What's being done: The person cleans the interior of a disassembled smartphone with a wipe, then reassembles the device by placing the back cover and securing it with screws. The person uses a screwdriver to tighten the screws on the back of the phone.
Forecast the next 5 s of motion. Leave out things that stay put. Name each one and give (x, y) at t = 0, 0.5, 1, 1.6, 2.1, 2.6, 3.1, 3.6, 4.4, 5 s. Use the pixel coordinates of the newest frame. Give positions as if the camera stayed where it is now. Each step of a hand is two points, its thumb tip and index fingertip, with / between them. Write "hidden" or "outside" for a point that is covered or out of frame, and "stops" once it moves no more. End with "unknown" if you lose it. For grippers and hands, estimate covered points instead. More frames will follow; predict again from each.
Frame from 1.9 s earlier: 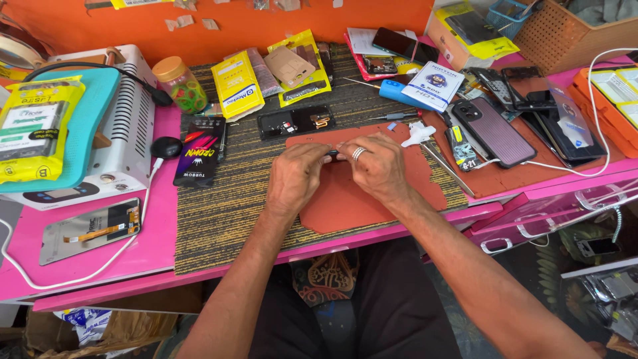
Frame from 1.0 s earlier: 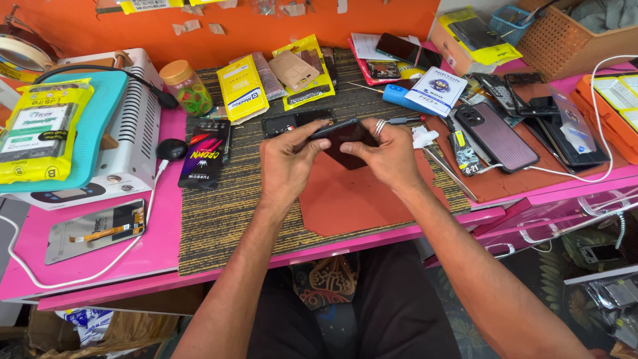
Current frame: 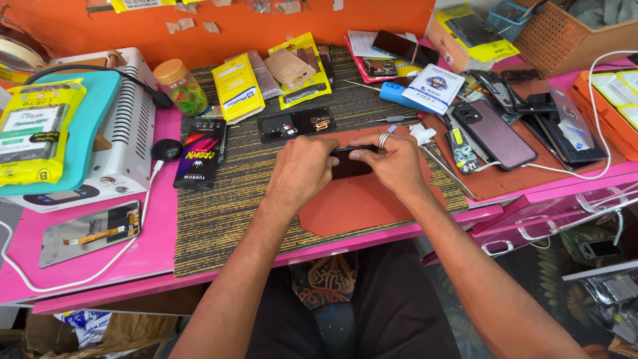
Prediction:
black smartphone with open back: (349, 163) (347, 164) (349, 163) (342, 165) (335, 166) (314, 169) (310, 173) (322, 139) (322, 148) (322, 148)
left hand: (333, 162)/(336, 148) (330, 157)/(336, 152) (332, 153)/(340, 148) (327, 165)/(328, 146) (319, 168)/(317, 151) (302, 170)/(301, 154) (303, 163)/(309, 158) (317, 148)/(305, 137) (320, 159)/(285, 118) (320, 159)/(284, 121)
right hand: (351, 152)/(352, 140) (351, 157)/(354, 144) (350, 154)/(351, 144) (344, 162)/(347, 148) (343, 162)/(347, 148) (326, 170)/(323, 151) (335, 168)/(325, 168) (333, 167)/(333, 137) (339, 176)/(329, 147) (339, 176)/(331, 147)

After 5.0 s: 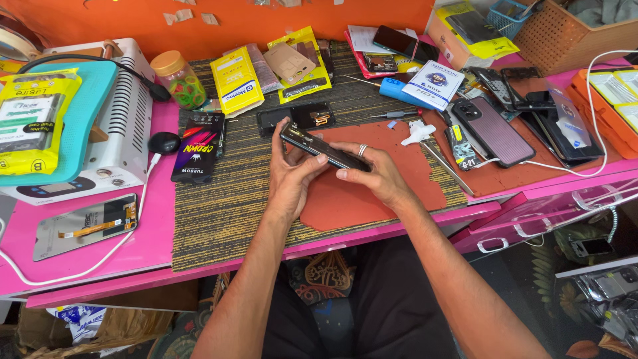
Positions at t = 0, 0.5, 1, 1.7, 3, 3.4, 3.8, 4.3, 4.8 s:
black smartphone with open back: (324, 147) (325, 147) (326, 147) (326, 148) (328, 147) (329, 146) (338, 138) (343, 153) (344, 156)
left hand: (323, 158)/(285, 119) (323, 158)/(286, 118) (323, 158)/(286, 118) (325, 158)/(287, 118) (325, 157)/(289, 119) (329, 159)/(290, 118) (316, 143)/(307, 131) (318, 158)/(305, 128) (327, 165)/(325, 151)
right hand: (342, 175)/(333, 146) (342, 174)/(335, 146) (343, 174)/(336, 145) (344, 174)/(337, 146) (344, 173)/(336, 146) (349, 170)/(339, 146) (383, 139)/(358, 136) (364, 158)/(360, 151) (363, 165)/(365, 150)

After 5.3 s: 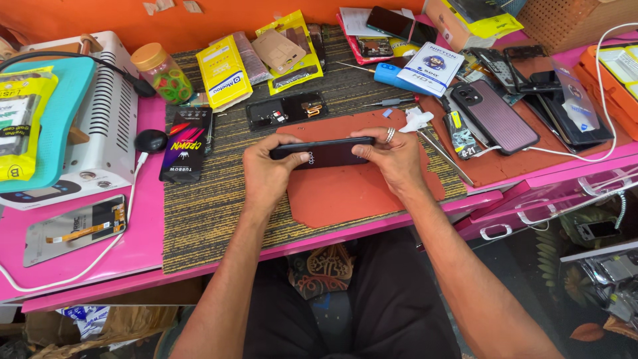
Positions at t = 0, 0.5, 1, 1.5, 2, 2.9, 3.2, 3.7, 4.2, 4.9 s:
black smartphone with open back: (323, 154) (324, 145) (322, 140) (320, 140) (345, 154) (331, 159) stops
precision screwdriver with red cap: (394, 102) (394, 102) (394, 102) (394, 102) (394, 102) (378, 103) (350, 109) (300, 119) (326, 69) (378, 107)
left hand: (310, 157)/(303, 143) (326, 129)/(281, 114) (325, 126)/(284, 112) (323, 145)/(286, 110) (329, 170)/(342, 155) (348, 188)/(338, 162) (348, 188)/(340, 163) (345, 185)/(339, 162) (344, 185)/(340, 162) (269, 113)/(273, 106)
right hand: (355, 151)/(356, 134) (354, 148)/(358, 133) (345, 148)/(351, 131) (356, 142)/(353, 130) (357, 169)/(355, 156) (391, 110)/(380, 94) (387, 96)/(381, 89) (301, 130)/(303, 123) (328, 82)/(339, 85) (379, 112)/(379, 103)

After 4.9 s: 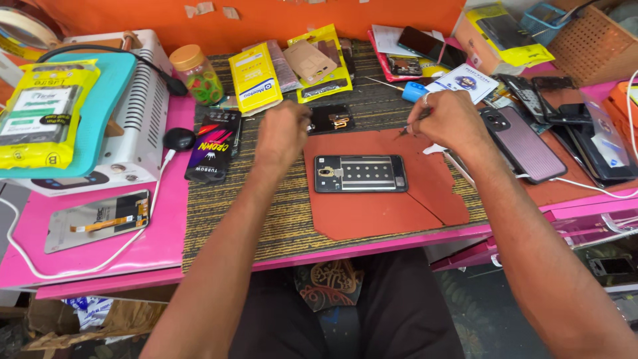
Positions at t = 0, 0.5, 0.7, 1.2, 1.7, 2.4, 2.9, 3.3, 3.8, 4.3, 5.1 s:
precision screwdriver with red cap: (414, 123) (412, 114) (420, 112) (429, 115) (444, 115) (426, 125) (420, 133) (420, 138) (416, 134) (418, 138) (428, 133)
left hand: (304, 120)/(309, 112) (314, 105)/(310, 103) (315, 105)/(312, 93) (320, 102)/(311, 90) (402, 142)/(399, 138) (385, 159)/(399, 155) (382, 162)/(397, 155) (370, 200)/(364, 155) (371, 199)/(362, 163) (295, 129)/(295, 123) (301, 122)/(292, 116)
right hand: (414, 128)/(414, 119) (410, 119)/(415, 98) (411, 118)/(426, 84) (414, 120)/(448, 88) (428, 119)/(466, 88) (410, 135)/(431, 98) (399, 140)/(424, 106) (413, 148)/(428, 111) (402, 142)/(415, 101) (403, 148)/(418, 108) (411, 142)/(442, 104)

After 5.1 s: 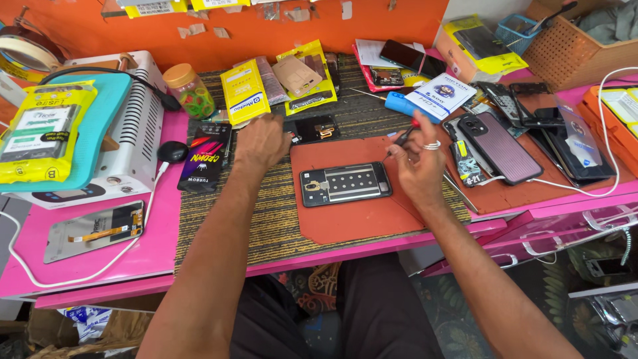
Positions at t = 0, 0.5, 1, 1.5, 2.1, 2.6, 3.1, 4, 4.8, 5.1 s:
precision screwdriver with red cap: (403, 139) (408, 137) (404, 138) (392, 146) (392, 145) (388, 148) (389, 146) (408, 136) (397, 143) (398, 142)
left hand: (287, 133)/(278, 128) (379, 170)/(377, 163) (383, 171)/(378, 165) (360, 175)/(375, 165) (297, 136)/(298, 129) (273, 140)/(275, 134) (285, 135)/(276, 129) (381, 169)/(376, 162) (373, 173)/(377, 167) (380, 175)/(376, 167)
right hand: (391, 148)/(417, 111) (396, 147)/(429, 115) (397, 148)/(422, 115) (383, 157)/(403, 126) (383, 158)/(405, 127) (382, 162)/(401, 125) (381, 160)/(401, 126) (394, 148)/(429, 114) (388, 153)/(407, 121) (389, 152)/(412, 120)

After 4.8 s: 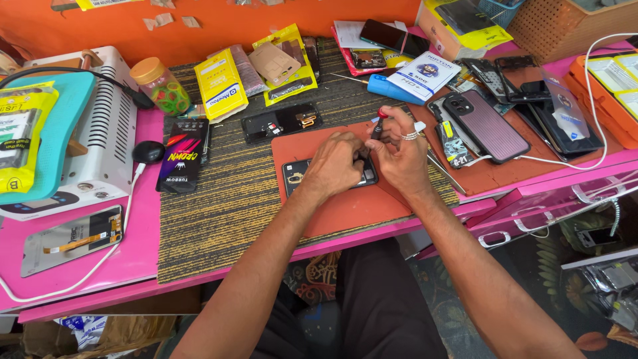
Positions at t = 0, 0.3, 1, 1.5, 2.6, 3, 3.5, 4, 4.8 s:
precision screwdriver with red cap: (376, 131) (377, 130) (385, 125) (375, 132) (371, 126) (366, 130) (363, 129) (358, 104) (355, 111)
left hand: (355, 163)/(358, 157) (362, 164)/(358, 156) (361, 152)/(359, 149) (354, 161)/(358, 158) (252, 138)/(253, 131) (236, 133)/(242, 129) (248, 137)/(242, 134) (325, 148)/(317, 145) (338, 152)/(332, 146)
right hand: (368, 141)/(384, 107) (369, 140)/(390, 106) (372, 138)/(403, 102) (368, 141)/(386, 106) (362, 137)/(376, 105) (364, 136)/(371, 108) (358, 142)/(362, 111) (349, 114)/(372, 77) (347, 121)/(368, 84)

